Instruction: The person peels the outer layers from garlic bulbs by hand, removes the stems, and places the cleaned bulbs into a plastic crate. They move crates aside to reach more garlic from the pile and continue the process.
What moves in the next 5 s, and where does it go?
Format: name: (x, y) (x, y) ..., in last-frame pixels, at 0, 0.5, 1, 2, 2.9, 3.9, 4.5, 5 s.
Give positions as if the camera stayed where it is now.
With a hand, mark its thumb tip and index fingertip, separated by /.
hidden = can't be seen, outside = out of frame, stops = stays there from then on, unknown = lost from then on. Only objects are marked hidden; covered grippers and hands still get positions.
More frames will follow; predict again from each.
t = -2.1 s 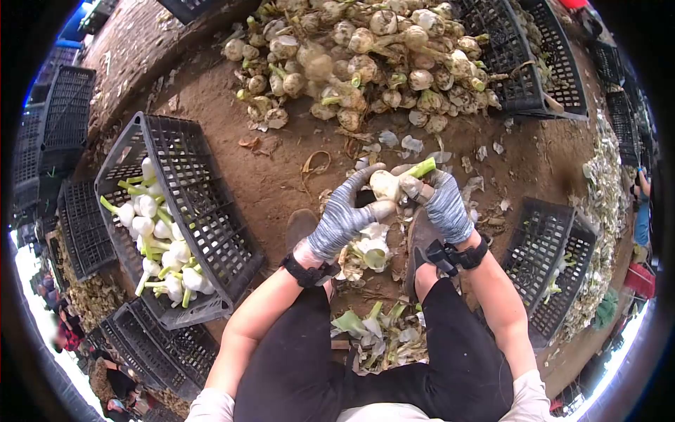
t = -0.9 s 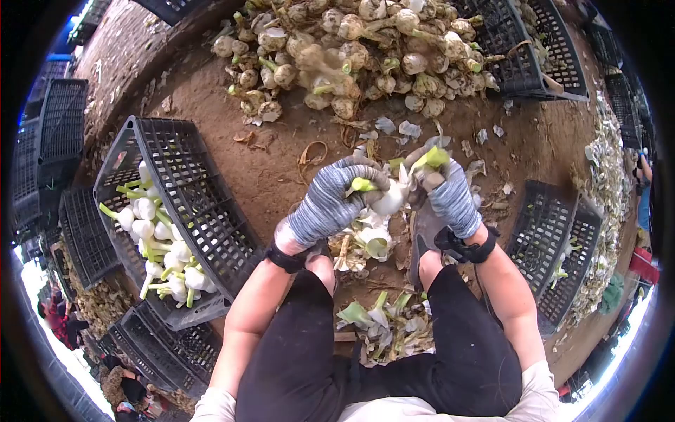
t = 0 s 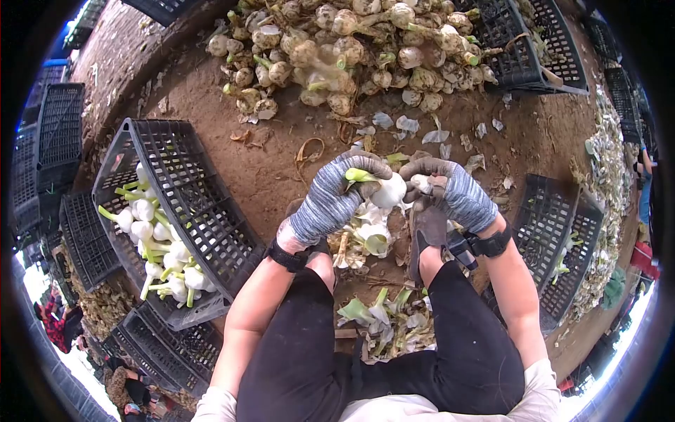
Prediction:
garlic bulb with green stem: (388, 190) (389, 185) (383, 159) (381, 166) (408, 157) hidden hidden hidden
left hand: (379, 189)/(385, 176) (373, 177)/(376, 161) (358, 160)/(362, 149) (365, 161)/(363, 154) (388, 148)/(389, 144) (452, 162)/(452, 145) (433, 189)/(424, 134) (434, 183)/(417, 131)
right hand: (416, 177)/(405, 175) (405, 210)/(399, 200) (397, 175)/(386, 158) (413, 168)/(415, 150) (440, 170)/(437, 150) (426, 162)/(428, 130) (455, 145)/(439, 140) (445, 160)/(440, 146)

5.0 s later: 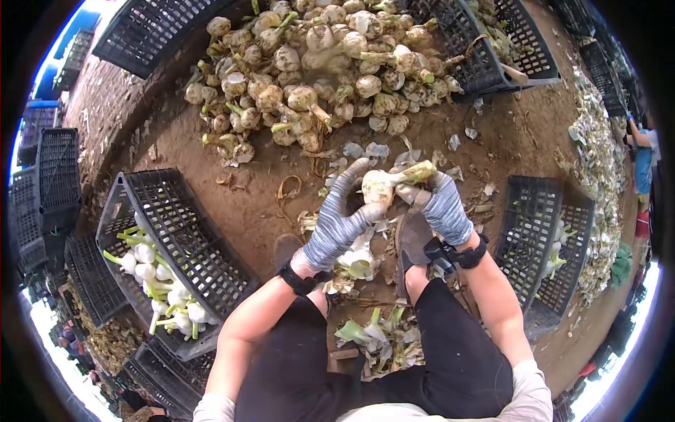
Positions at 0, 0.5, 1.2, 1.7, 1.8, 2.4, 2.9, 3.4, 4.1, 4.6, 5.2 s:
garlic bulb with green stem: (378, 187) (377, 195) (368, 190) (373, 193) (375, 196) (376, 200) (377, 205) (375, 204) (378, 210) (375, 209) (380, 202)
left hand: (387, 215)/(371, 166) (358, 173)/(380, 193) (363, 170)/(376, 199) (377, 195)/(375, 171) (385, 207)/(379, 171) (392, 227)/(374, 179) (384, 222)/(375, 181) (383, 222)/(373, 185) (374, 215)/(379, 185) (375, 215)/(370, 190) (366, 205)/(370, 183)
right hand: (402, 189)/(397, 175) (394, 194)/(390, 178) (396, 203)/(391, 193) (419, 181)/(412, 177) (421, 179)/(418, 174) (393, 207)/(396, 189) (413, 193)/(412, 182) (395, 210)/(398, 196) (394, 207)/(388, 193) (393, 213)/(399, 194) (400, 198)/(394, 187)

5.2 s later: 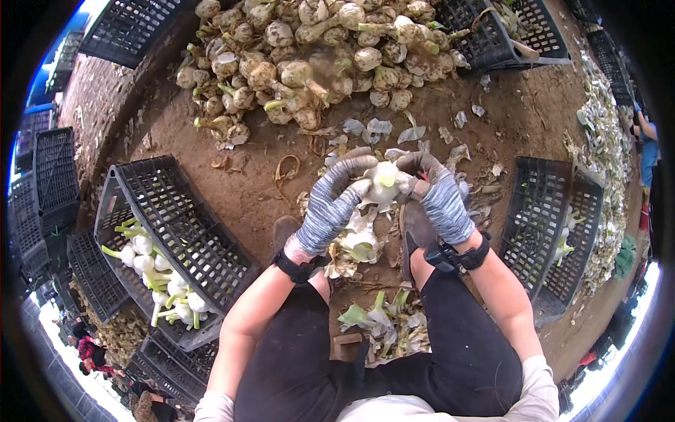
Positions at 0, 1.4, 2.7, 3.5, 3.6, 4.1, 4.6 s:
garlic bulb with green stem: (383, 183) (365, 177) hidden hidden hidden hidden hidden
garlic bulb with long stem: (295, 73) (295, 73) (379, 165) (376, 168) (378, 169) (370, 178) (366, 182)
left hand: (368, 186)/(372, 161) (343, 172)/(358, 160) (397, 187)/(371, 128) (393, 198)/(375, 144) (394, 198)/(374, 141) (343, 153)/(377, 172) (370, 177)/(366, 160)
right hand: (405, 178)/(397, 166) (405, 162)/(407, 136) (401, 154)/(392, 150) (402, 159)/(393, 151) (399, 160)/(392, 150) (398, 180)/(392, 165) (392, 184)/(388, 171)

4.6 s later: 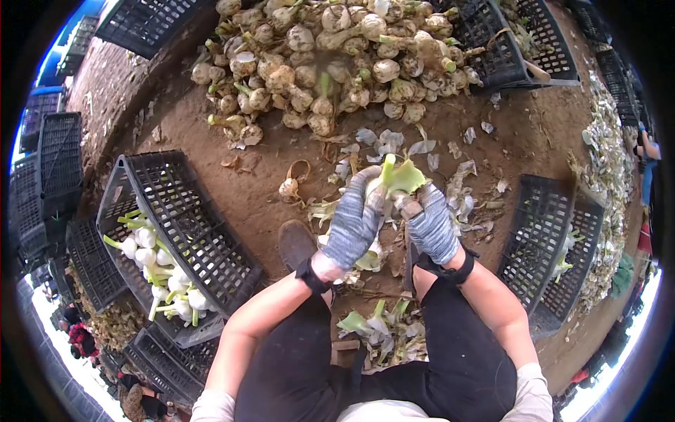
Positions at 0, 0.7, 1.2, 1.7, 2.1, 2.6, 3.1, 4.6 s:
garlic bulb with long stem: (380, 192) (386, 195) (363, 178) (269, 212) (309, 212) (352, 222) (356, 234) (360, 238)
small garlic bulb: (289, 188) (289, 188) (289, 188) (289, 188) (313, 184) (375, 191) (375, 196) (378, 192)
small red-handled knife: hidden hidden (438, 256) (430, 232) (423, 211) (413, 186) hidden hidden
left hand: (384, 187)/(380, 171) (373, 194)/(375, 178) (341, 184)/(355, 171) (249, 184)/(258, 188) (319, 190)/(308, 174) (380, 211)/(364, 172) (363, 204)/(375, 197) (375, 210)/(377, 174)
right hand: (404, 196)/(401, 182) (423, 173)/(418, 158) (422, 277)/(395, 267) (381, 209)/(373, 207) (362, 226)/(358, 212) (388, 182)/(382, 172) (395, 196)/(389, 181) (447, 161)/(438, 153)

